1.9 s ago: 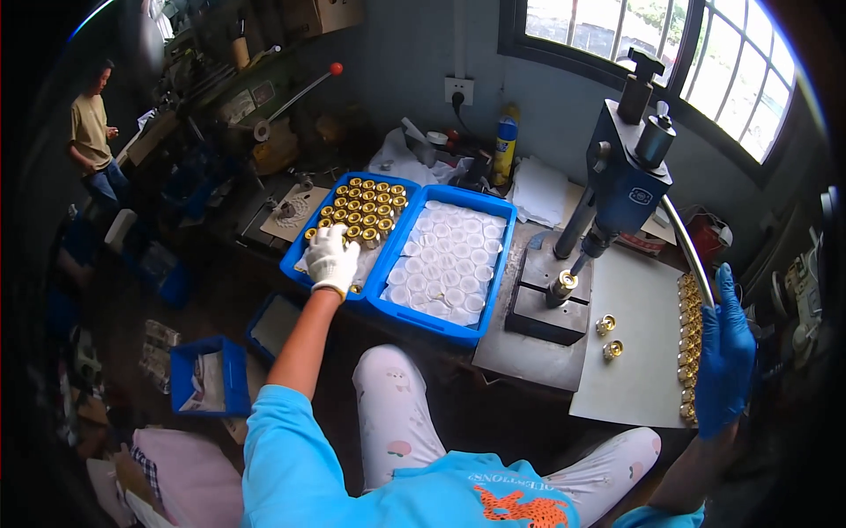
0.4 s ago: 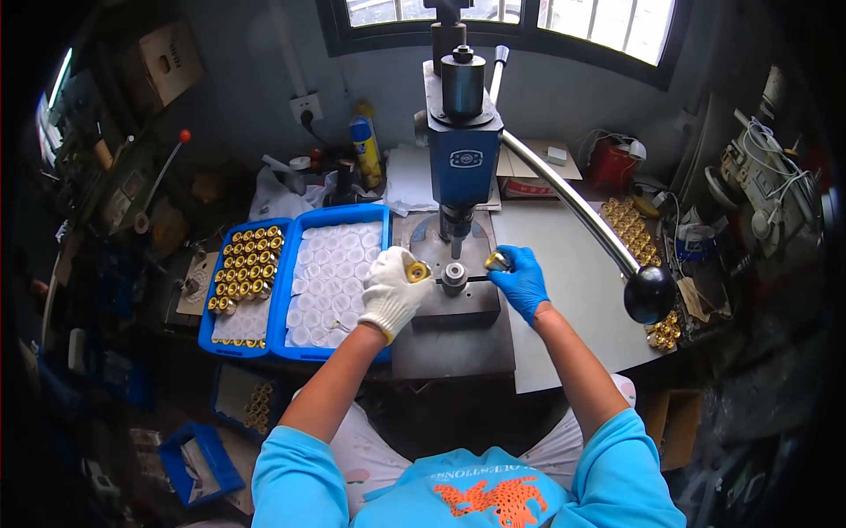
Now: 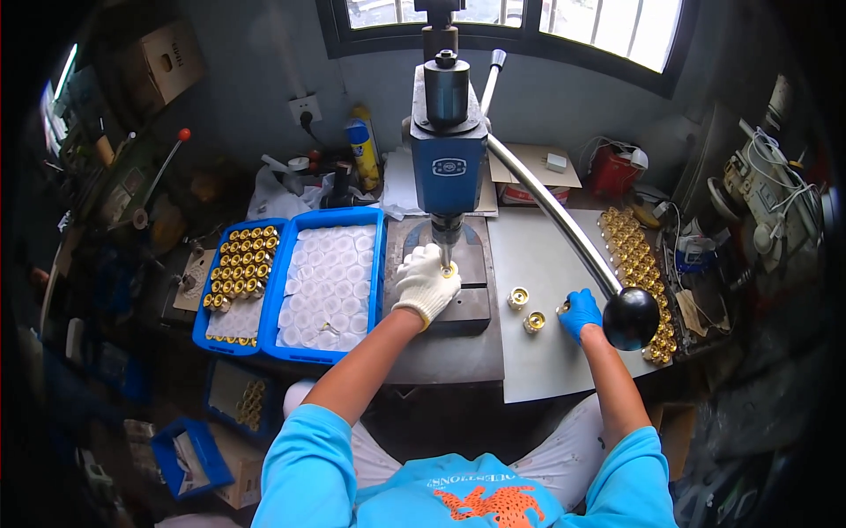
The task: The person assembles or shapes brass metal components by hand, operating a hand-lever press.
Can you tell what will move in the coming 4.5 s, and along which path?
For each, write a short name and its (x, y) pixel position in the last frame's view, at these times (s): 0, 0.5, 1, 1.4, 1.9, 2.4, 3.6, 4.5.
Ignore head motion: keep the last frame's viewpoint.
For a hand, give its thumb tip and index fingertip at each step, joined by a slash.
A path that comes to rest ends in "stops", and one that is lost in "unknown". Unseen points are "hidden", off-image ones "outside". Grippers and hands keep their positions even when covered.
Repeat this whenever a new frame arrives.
steel press lever with black knob: (562, 218) (565, 224) (508, 235) (494, 237) (578, 212) (578, 212) (519, 230) (554, 220)
brass fitting 4: (449, 269) (471, 271) (471, 271) (471, 271) (467, 267) (499, 267) (549, 284) (549, 284)
brass fitting 5: hidden hidden (217, 300) (220, 297) (261, 299) (436, 273) (571, 288) (571, 288)
brass fitting 6: hidden hidden hidden hidden (213, 298) (213, 298) (217, 295) (269, 299)
left hand: (452, 268)/(434, 261) (288, 289)/(273, 277) (235, 298)/(219, 303) (235, 295)/(217, 301) (273, 303)/(255, 302) (441, 279)/(421, 272) (223, 304)/(210, 284) (276, 308)/(262, 291)
right hand: (555, 305)/(561, 295) (652, 252)/(630, 194) (516, 253)/(517, 255) (510, 243)/(500, 244) (459, 285)/(468, 254) (491, 274)/(505, 264) (541, 278)/(545, 260) (468, 279)/(478, 249)

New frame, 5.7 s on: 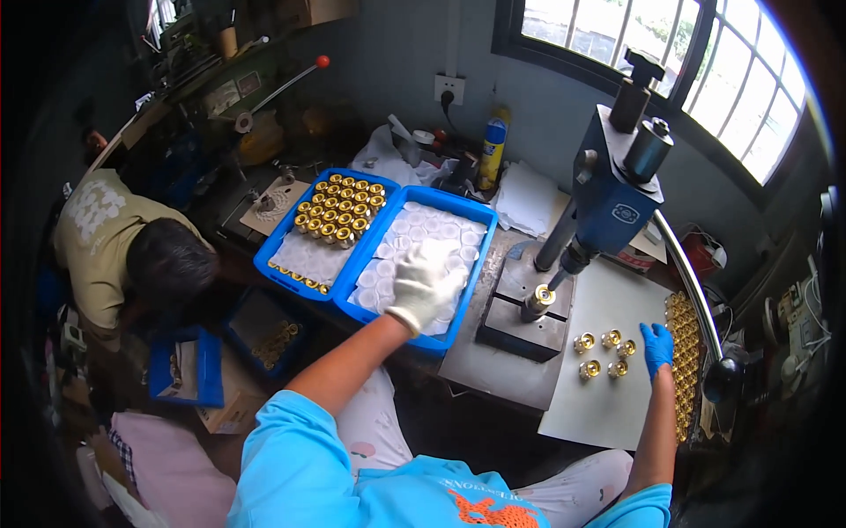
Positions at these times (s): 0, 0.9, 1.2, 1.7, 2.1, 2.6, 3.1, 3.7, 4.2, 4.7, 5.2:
steel press lever with black knob: (690, 277) (601, 276) (607, 279) (675, 278) stops
brass fitting 4: (612, 339) (612, 339) (612, 339) (612, 339) (612, 339) (612, 339) (612, 339) (612, 339) (612, 339) (611, 327) (586, 382)
brass fitting 6: (539, 300) (539, 300) (539, 300) (524, 291) (567, 320) hidden hidden hidden hidden hidden hidden
brass fitting 7: hidden (279, 231) (320, 244) (464, 298) (504, 287) (516, 288) (527, 296) stops
left hand: (452, 271)/(445, 248) (289, 233)/(278, 225) (330, 252)/(319, 234) (467, 314)/(464, 293) (505, 297)/(501, 280) (515, 300)/(510, 275) (379, 354)/(376, 334) (346, 367)/(340, 351) (364, 371)/(356, 352) (351, 372)/(349, 350) (344, 387)/(341, 369)
right hand: (637, 323)/(646, 319) (594, 285)/(590, 292) (592, 283)/(579, 285) (519, 300)/(530, 280) (558, 325)/(570, 315) (584, 363)/(618, 352) (603, 331)/(624, 321) (625, 281)/(635, 272) (637, 285)/(648, 279) (596, 326)/(600, 314) (568, 382)/(595, 356)

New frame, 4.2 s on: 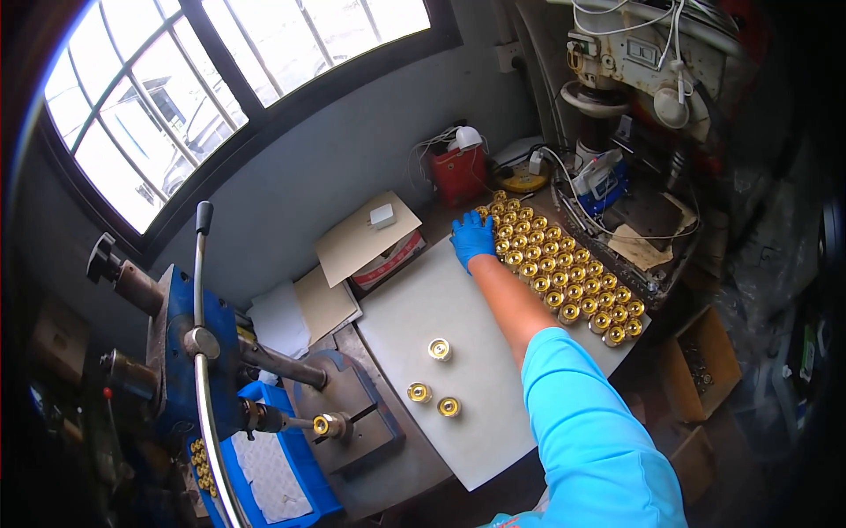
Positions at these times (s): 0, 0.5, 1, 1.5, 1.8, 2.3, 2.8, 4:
brass fitting 4: (439, 348) (434, 344) (470, 406) hidden hidden hidden hidden hidden
right hand: (452, 240)/(456, 222) (430, 350)/(428, 329) (464, 415)/(462, 370) (416, 393)/(415, 359) (420, 381)/(416, 359) (470, 292)/(472, 264) (485, 264)/(495, 232) (487, 298)/(500, 292)

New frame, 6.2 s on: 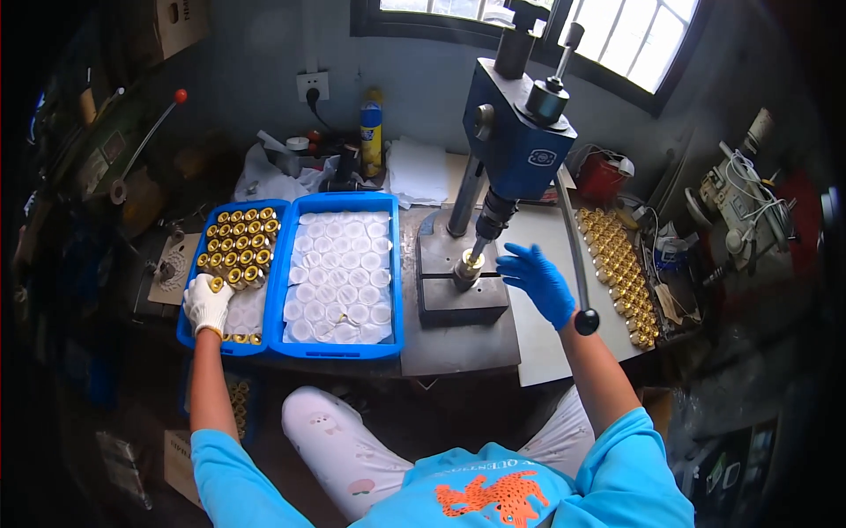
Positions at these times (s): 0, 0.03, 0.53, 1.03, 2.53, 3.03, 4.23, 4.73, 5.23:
steel press lever with black knob: (574, 244) (574, 244) (574, 244) (574, 244) (532, 230) (575, 201) (562, 222) (530, 216) (585, 198)
brass fitting 7: (469, 264) (469, 264) (473, 259) (559, 302) hidden (578, 303) stops
brass fitting 8: (215, 284) (215, 283) (404, 268) (473, 259) (470, 263) (476, 258) (557, 303) stops
brass fitting 9: hidden hidden hidden hidden (260, 282) (440, 266) (468, 265) stops
brass fitting 10: hidden hidden hidden hidden hidden hidden (250, 276) (246, 277) (411, 288)
left hand: (227, 287)/(213, 281) (227, 286)/(212, 281) (410, 281)/(396, 264) (478, 265)/(462, 258) (273, 288)/(253, 281) (447, 275)/(431, 262) (261, 277)/(238, 272) (258, 276)/(239, 276) (415, 296)/(393, 278)
right hand: (531, 252)/(504, 247) (514, 259)/(498, 247) (470, 268)/(472, 248) (554, 303)/(558, 293) (546, 231)/(508, 235) (469, 268)/(473, 245) (559, 274)/(557, 264) (513, 232)/(512, 237) (463, 271)/(464, 244)

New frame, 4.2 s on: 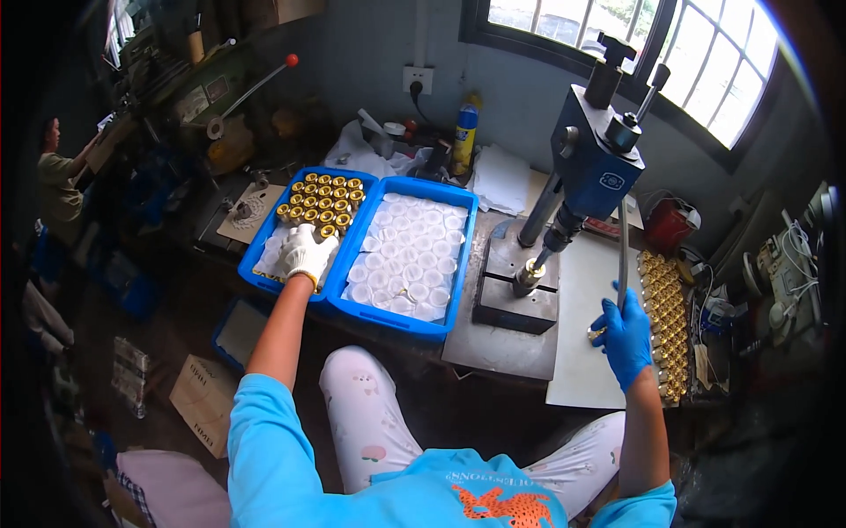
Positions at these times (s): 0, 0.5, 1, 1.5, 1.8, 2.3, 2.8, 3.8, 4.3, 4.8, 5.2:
steel press lever with black knob: (624, 251) (597, 240) (649, 231) (649, 231) (649, 231) (650, 254) (608, 250) (683, 243) (683, 243) (649, 259) (611, 260)
brass fitting 9: (530, 275) (530, 275) (530, 270) (572, 297) (580, 304) (596, 317) stops
brass fitting 10: (326, 232) (324, 231) (475, 277) (527, 267) (528, 270) (537, 274) (537, 274) (571, 274) (591, 302) stops
brass fitting 11: hidden hidden hidden hidden hidden hidden (350, 220) (521, 265) (539, 276) stops
left hand: (335, 237)/(315, 227) (334, 234)/(315, 230) (476, 287)/(460, 265) (531, 275)/(517, 264) (516, 277)/(505, 262) (338, 228)/(342, 208) (345, 227)/(353, 211) (527, 275)/(520, 261) (518, 271)/(512, 248) (335, 223)/(321, 211) (340, 220)/(323, 207)
right hand: (611, 298)/(611, 289) (579, 253)/(576, 257) (524, 278)/(531, 254) (570, 302)/(576, 294) (570, 304)/(579, 293) (650, 323)/(663, 280) (589, 253)/(585, 256) (558, 279)/(568, 265) (596, 285)/(604, 279) (636, 314)/(648, 281) (593, 260)/(590, 260)

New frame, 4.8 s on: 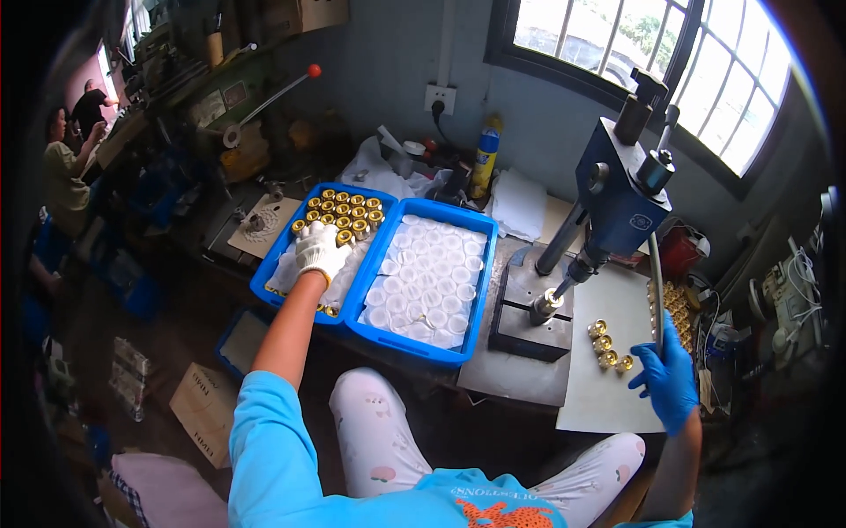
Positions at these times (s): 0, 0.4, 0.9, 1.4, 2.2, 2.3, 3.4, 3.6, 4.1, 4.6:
steel press lever with black knob: (657, 290) (617, 287) (635, 293) (635, 293) (691, 276) (692, 278) (617, 300) (695, 276) stops
brass fitting 11: (547, 304) (547, 304) (542, 302) (567, 325) (592, 384) stops
brass fitting 12: (344, 238) (346, 240) (398, 254) (529, 299) (542, 304) (542, 304) (542, 304) (547, 304) (547, 297) (621, 359)
brass fitting 13: hidden hidden hidden hidden hidden hidden (333, 238) (369, 244) (484, 305) (541, 294)
left hand: (344, 246)/(330, 233) (350, 243)/(332, 229) (409, 263)/(389, 246) (538, 307)/(524, 290) (418, 259)/(407, 238) (390, 251)/(378, 232) (330, 241)/(316, 226) (375, 247)/(357, 232) (488, 312)/(477, 292) (548, 300)/(531, 283)
right hand: (644, 344)/(655, 311) (600, 289)/(597, 288) (553, 307)/(557, 286) (559, 336)/(566, 322) (745, 333)/(726, 286) (740, 343)/(731, 291) (627, 293)/(595, 289) (560, 300)/(566, 277) (542, 304)/(548, 288) (612, 363)/(622, 358)

